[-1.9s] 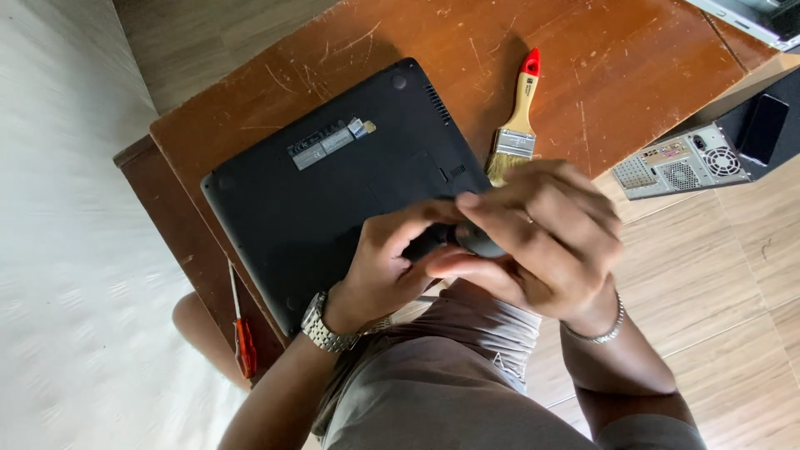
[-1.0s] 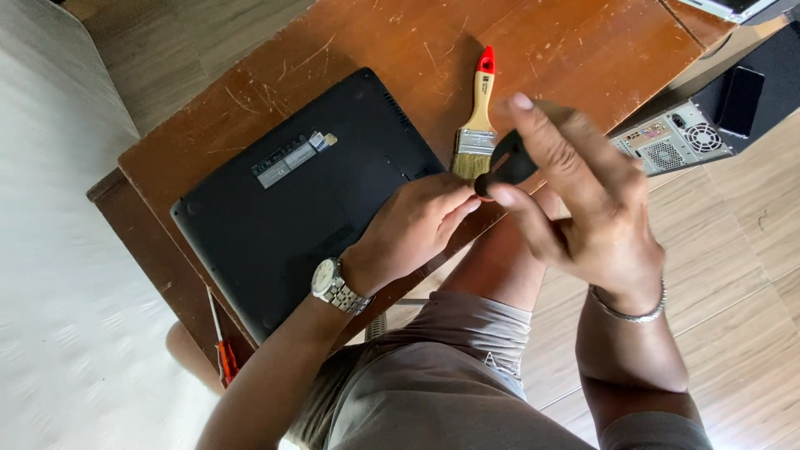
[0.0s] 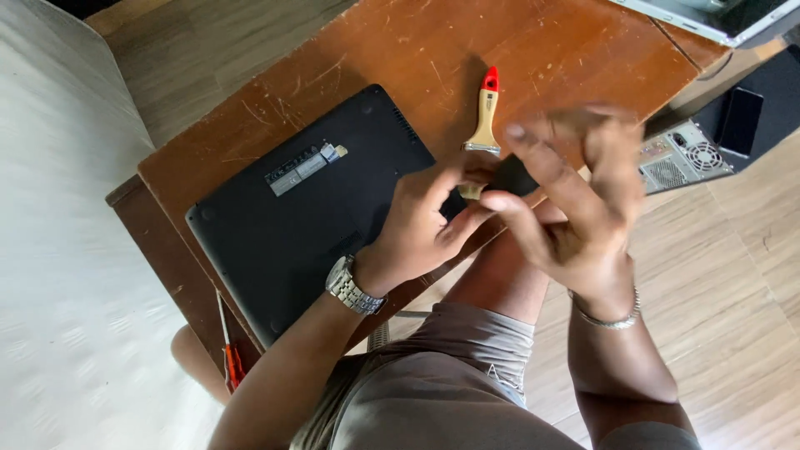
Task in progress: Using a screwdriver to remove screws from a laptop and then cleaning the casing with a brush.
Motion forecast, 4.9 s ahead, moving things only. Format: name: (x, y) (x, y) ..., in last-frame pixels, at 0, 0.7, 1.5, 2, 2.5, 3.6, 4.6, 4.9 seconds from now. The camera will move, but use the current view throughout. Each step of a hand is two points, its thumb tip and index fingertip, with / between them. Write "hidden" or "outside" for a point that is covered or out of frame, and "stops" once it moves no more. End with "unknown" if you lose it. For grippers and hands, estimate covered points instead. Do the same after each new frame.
black-handled screwdriver: (505, 179) (479, 174) (102, 279) (124, 275) (91, 270) (78, 208) (11, 206) outside
left hand: (499, 204)/(495, 165) (316, 296)/(303, 260) (170, 310)/(130, 277) (158, 291)/(138, 242) (130, 272)/(131, 242) (156, 242)/(156, 244) (114, 208)/(63, 196) (76, 216)/(77, 204)
right hand: (484, 194)/(513, 133) (482, 185)/(546, 117) (147, 279)/(39, 247) (49, 316)/(0, 251) (76, 293)/(29, 257) (48, 228)/outside outside outside

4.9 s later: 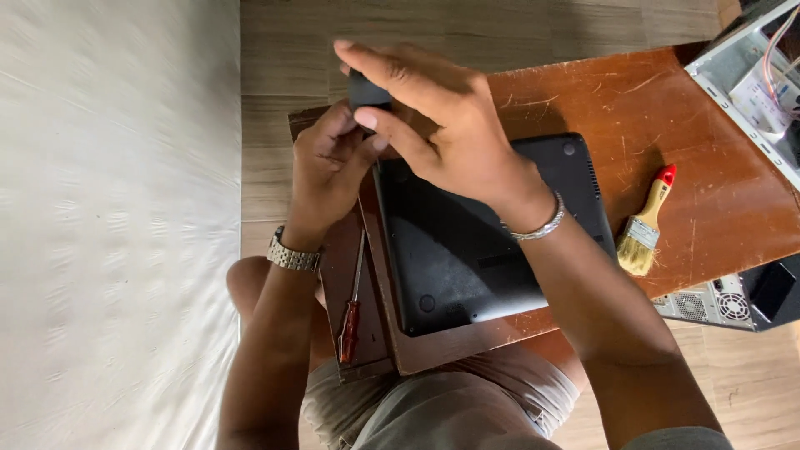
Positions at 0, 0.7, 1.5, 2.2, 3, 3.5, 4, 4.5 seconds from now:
black-handled screwdriver: (368, 98) (380, 100) (500, 111) (479, 97) (344, 262) (419, 325) (419, 357) (422, 363)
wooden paintbrush with red tip: (648, 220) (648, 220) (648, 220) (648, 220) (648, 220) (699, 244) (487, 252) (429, 287)
left hand: (384, 132)/(385, 122) (372, 131)/(371, 95) (481, 145)/(490, 147) (474, 130)/(461, 136) (394, 265)/(350, 285) (442, 331)/(398, 329) (393, 340)/(393, 360) (399, 342)/(393, 369)
right hand: (361, 109)/(346, 47) (358, 111)/(372, 28) (516, 85)/(540, 27) (484, 110)/(508, 47) (666, 210)/(688, 229) (646, 232)/(680, 218) (494, 239)/(464, 223) (416, 261)/(397, 270)

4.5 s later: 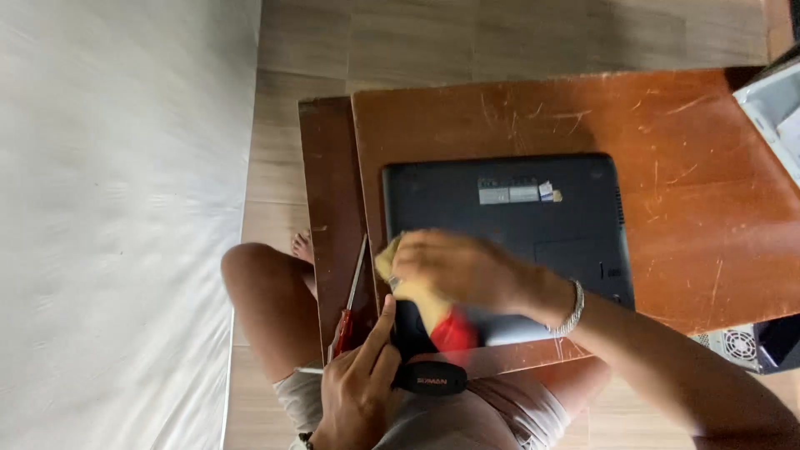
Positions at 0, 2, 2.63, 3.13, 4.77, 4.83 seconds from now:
ASUS laptop with silver lid and black underside: (506, 244) (503, 243) (537, 282) (537, 296) (537, 250) (542, 243)
black-handled screwdriver: (410, 376) (350, 202) stops
wooden paintbrush with red tip: (425, 297) (624, 327) (571, 380) (642, 220) (663, 377) (698, 399)
left hand: (388, 353)/(378, 383) (459, 262)/(414, 148) (465, 301)/(434, 263) (474, 327)/(440, 300) (465, 284)/(439, 277) (468, 283)/(439, 276)
right hand: (414, 268)/(393, 277) (616, 340)/(627, 303) (675, 376)/(577, 310) (673, 246)/(599, 232) (651, 365)/(632, 337) (643, 371)/(644, 347)

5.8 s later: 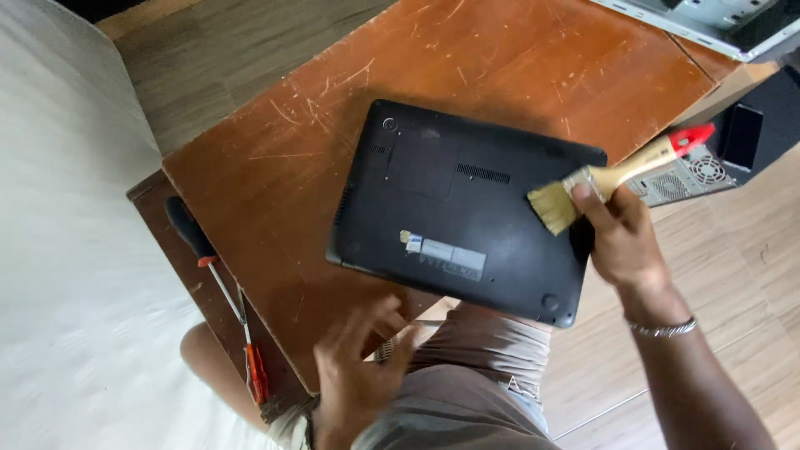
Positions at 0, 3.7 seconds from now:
ASUS laptop with silver lid and black underside: (465, 210) (411, 204)
wooden paintbrush with red tip: (615, 177) (401, 108)
left hand: (419, 321)/(400, 303) (393, 327)/(360, 304)
right hand: (579, 187)/(574, 189) (387, 142)/(378, 129)

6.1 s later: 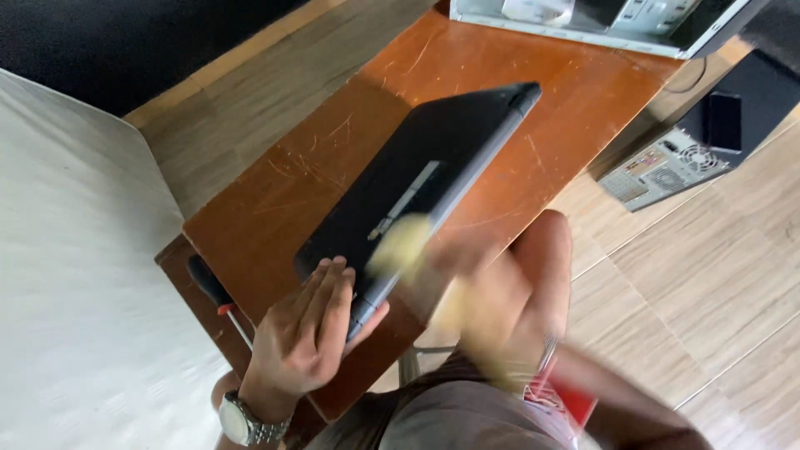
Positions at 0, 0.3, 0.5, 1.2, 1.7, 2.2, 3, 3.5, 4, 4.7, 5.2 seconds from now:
ASUS laptop with silver lid and black underside: (419, 194) (404, 145) (382, 116) (318, 166) (347, 204) (377, 206) (368, 197) (369, 208) stops
wooden paintbrush with red tip: (475, 319) (432, 268) (416, 219) (451, 197) (431, 154) (409, 122) (510, 147) (445, 95) (277, 216) (333, 141) (426, 221)
left hand: (361, 294)/(350, 274) (353, 270)/(312, 230) (318, 241)/(290, 218) (199, 239)/(243, 256) (349, 305)/(358, 330) (456, 287)/(461, 299) (316, 287)/(291, 273) (373, 362)/(345, 334) (389, 345)/(298, 280) (381, 338)/(302, 281) (375, 336)/(296, 280)
right hand: (489, 283)/(464, 273) (399, 262)/(404, 231) (403, 194)/(403, 182) (398, 178)/(426, 186) (396, 165)/(413, 175) (381, 148)/(376, 134) (464, 146)/(471, 147) (413, 109)/(423, 120) (278, 229)/(257, 223) (330, 172)/(308, 200) (443, 223)/(438, 206)

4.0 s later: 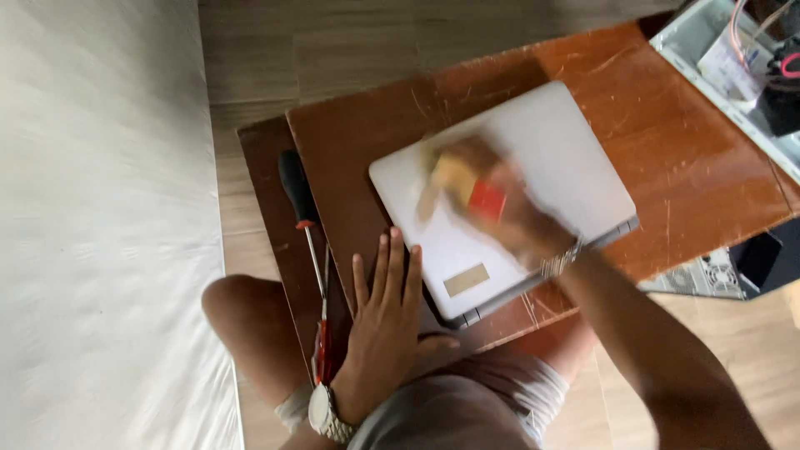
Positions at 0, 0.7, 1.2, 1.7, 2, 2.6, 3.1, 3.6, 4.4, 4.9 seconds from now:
wooden paintbrush with red tip: (460, 183) (538, 131) (520, 239) (572, 304) (634, 236) (494, 175) (573, 119) (466, 298) (622, 234) (410, 256)
left hand: (468, 352)/(419, 251) (467, 343)/(420, 253) (468, 341)/(420, 250) (470, 338)/(424, 249) (474, 336)/(425, 247) (471, 343)/(410, 250) (470, 342)/(415, 250) (463, 333)/(413, 249) (478, 342)/(422, 255) (483, 337)/(427, 260)
right hand: (461, 199)/(424, 177) (511, 159)/(470, 175) (538, 250)/(539, 231) (541, 242)/(495, 244) (596, 265)/(610, 258) (481, 182)/(464, 203) (563, 131)/(542, 139) (454, 290)/(452, 280) (601, 241)/(584, 243) (448, 227)/(420, 220)

